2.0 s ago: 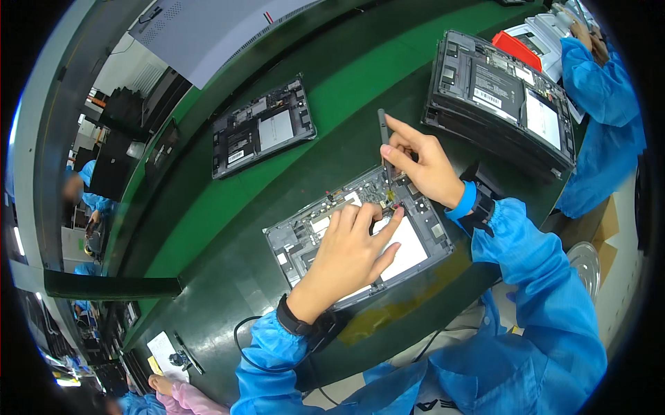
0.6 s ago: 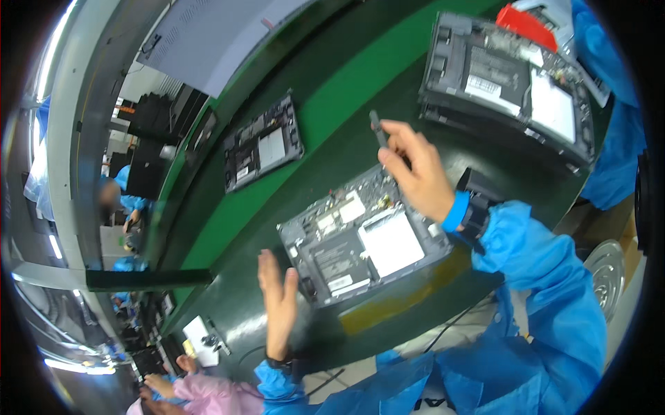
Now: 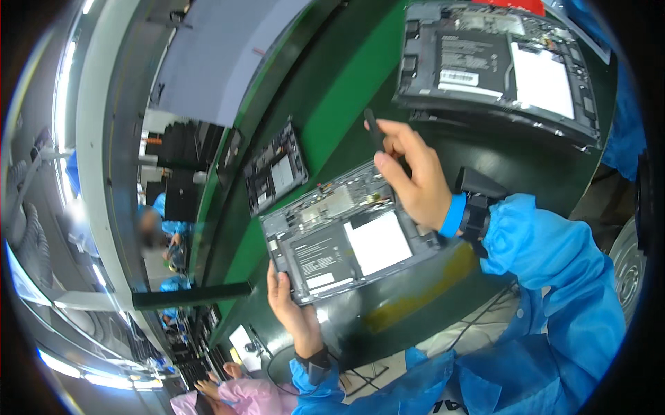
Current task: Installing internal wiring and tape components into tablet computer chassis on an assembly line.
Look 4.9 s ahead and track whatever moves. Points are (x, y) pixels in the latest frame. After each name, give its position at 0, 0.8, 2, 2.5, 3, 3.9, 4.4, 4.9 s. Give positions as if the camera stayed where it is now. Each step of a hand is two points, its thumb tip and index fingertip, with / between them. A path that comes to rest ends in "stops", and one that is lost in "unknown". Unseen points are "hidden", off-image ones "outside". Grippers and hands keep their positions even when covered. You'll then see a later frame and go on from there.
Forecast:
black tweezers: (374, 133) hidden (372, 263) (400, 188) (389, 213) (372, 229) (376, 237) (377, 234)
open tablet chassis: (348, 230) (327, 81) hidden (312, 129) stops
open tablet chassis: (497, 64) (497, 64) (323, 103) (344, 248) (351, 275) (320, 278) stops
open tablet chassis: hidden hidden (363, 166) (376, 293) (379, 322) hidden hidden hidden
left hand: (281, 271)/(277, 252) (340, 42)/(375, 60) (216, 158)/(242, 146) (295, 277)/(310, 266) (321, 304)/(289, 279) (383, 298)/(366, 274) (387, 297)/(371, 270) (386, 294)/(371, 269)
right hand: (376, 161)/(374, 130) (352, 191)/(349, 153) (367, 269)/(347, 249) (393, 206)/(389, 171) (383, 208)/(386, 196) (377, 231)/(375, 217) (390, 235)/(378, 224) (389, 231)/(379, 221)

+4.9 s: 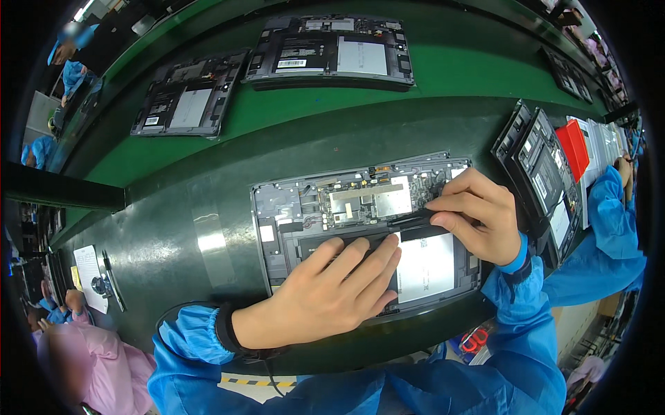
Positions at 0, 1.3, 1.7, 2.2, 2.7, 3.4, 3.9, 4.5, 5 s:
black tweezers: (416, 216) (469, 197) (467, 190) (467, 171) (444, 175) (451, 220) (466, 339) (454, 308) (458, 323)
left hand: (381, 291)/(384, 253) (396, 276)/(400, 236) (404, 274)/(403, 234) (411, 268)/(412, 226) (419, 257)/(414, 221) (411, 246)/(431, 209) (420, 337)/(422, 328) (397, 335)/(408, 311) (392, 333)/(401, 310)
right hand: (433, 221)/(435, 204) (446, 200)/(453, 209) (441, 195)/(449, 204) (459, 163)/(461, 165) (431, 190)/(436, 166) (459, 211)/(439, 195) (443, 344)/(450, 326) (431, 307)/(442, 297) (434, 311)/(442, 299)

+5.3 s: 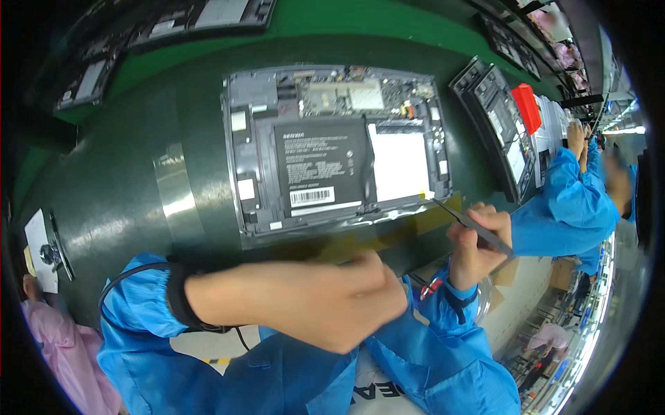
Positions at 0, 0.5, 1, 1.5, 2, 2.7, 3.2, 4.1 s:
black tweezers: (475, 226) (434, 182) (439, 182) (406, 246) (440, 262) (449, 68) (411, 60) (424, 60)
small yellow tape piece: (424, 196) (369, 163) (369, 164) (370, 164) (370, 164) hidden hidden hidden
small yellow tape piece: hidden hidden hidden hidden hidden (418, 102) (398, 110) hidden
left hand: (351, 293)/(363, 271) (329, 223)/(365, 183) (339, 232)/(363, 185) (337, 298)/(349, 269) (338, 295)/(348, 265) (391, 140)/(402, 94) (385, 158)/(412, 127) (382, 159)/(407, 123)
right hand: (460, 233)/(469, 218) (409, 190)/(418, 169) (417, 183)/(424, 170) (385, 249)/(389, 237) (421, 268)/(446, 240) (456, 69)/(463, 33) (412, 63)/(416, 35) (419, 69)/(427, 43)

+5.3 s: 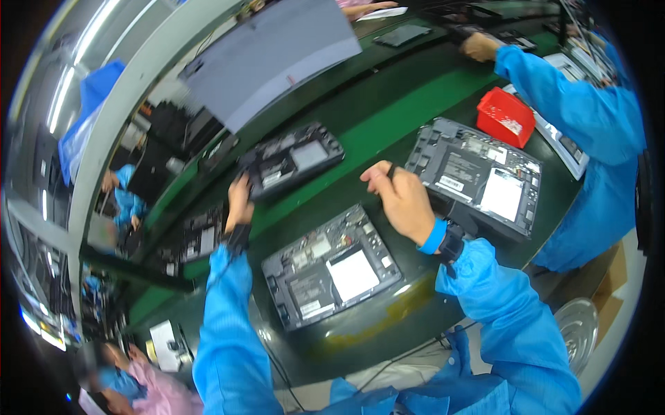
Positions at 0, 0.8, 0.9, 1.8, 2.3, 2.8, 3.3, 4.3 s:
black tweezers: (391, 172) (362, 239) (363, 240) (354, 250) (354, 249) (352, 248) (353, 249) (360, 236)
left hand: (252, 173)/(255, 169) (341, 290)/(339, 269) (341, 290)/(339, 268) (341, 291)/(340, 271) (339, 289)/(339, 270) (339, 290)/(339, 270) (340, 288)/(340, 268) (342, 282)/(342, 263)
right hand: (379, 171)/(376, 183) (364, 243)/(366, 235) (363, 246)/(365, 236) (363, 252)/(358, 240) (363, 251)/(359, 241) (360, 250)/(358, 241) (363, 250)/(357, 239) (360, 232)/(369, 226)

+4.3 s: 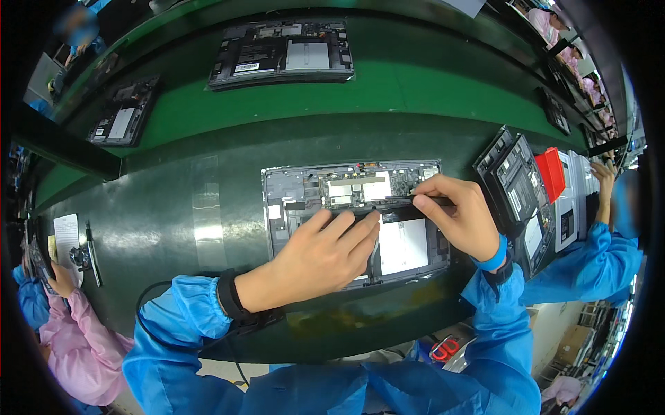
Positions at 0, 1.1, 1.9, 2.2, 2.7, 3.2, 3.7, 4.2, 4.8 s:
black tweezers: (407, 200) (423, 194) (404, 184) (398, 177) (398, 222) (395, 236) (445, 313) (425, 329) (394, 338)
left hand: (357, 251)/(370, 227) (363, 250)/(373, 224) (363, 249)/(373, 224) (362, 250)/(373, 223) (362, 249)/(374, 220) (364, 251)/(375, 225) (388, 316)/(390, 301) (342, 355)/(345, 340) (337, 357)/(346, 338)
right hand: (417, 197)/(423, 192) (402, 198)/(411, 202) (399, 194)/(411, 180) (386, 200)/(399, 181) (397, 212)/(390, 198) (403, 224)/(383, 207) (415, 320)/(429, 301) (402, 332)/(411, 316) (379, 331)/(375, 321)

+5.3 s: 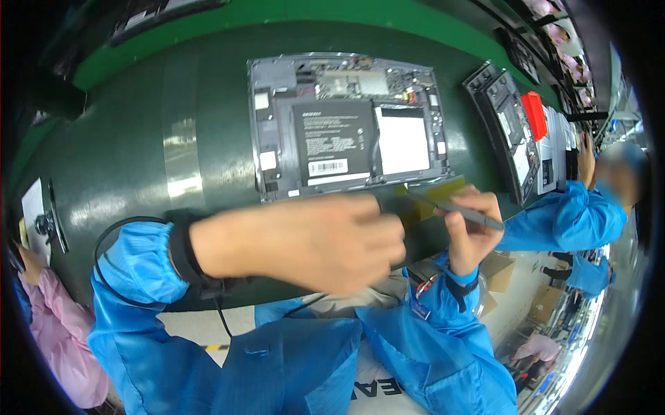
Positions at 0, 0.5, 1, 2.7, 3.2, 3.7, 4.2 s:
black tweezers: (460, 211) (432, 172) (450, 179) (487, 227) (445, 52) (408, 61) (462, 59)
small yellow tape piece: (400, 189) (377, 148) hidden (370, 148) hidden hidden hidden
small yellow tape piece: hidden hidden hidden (437, 217) (416, 84) (393, 107) hidden
left hand: (345, 261)/(349, 253) (338, 203)/(372, 165) (340, 209)/(367, 166) (317, 301)/(319, 274) (390, 143)/(407, 102) (383, 152)/(406, 118) (374, 154)/(401, 109)
right hand: (441, 211)/(454, 199) (413, 173)/(422, 161) (437, 176)/(442, 168) (485, 236)/(487, 220) (447, 54)/(458, 30) (408, 65)/(412, 38) (454, 62)/(456, 55)

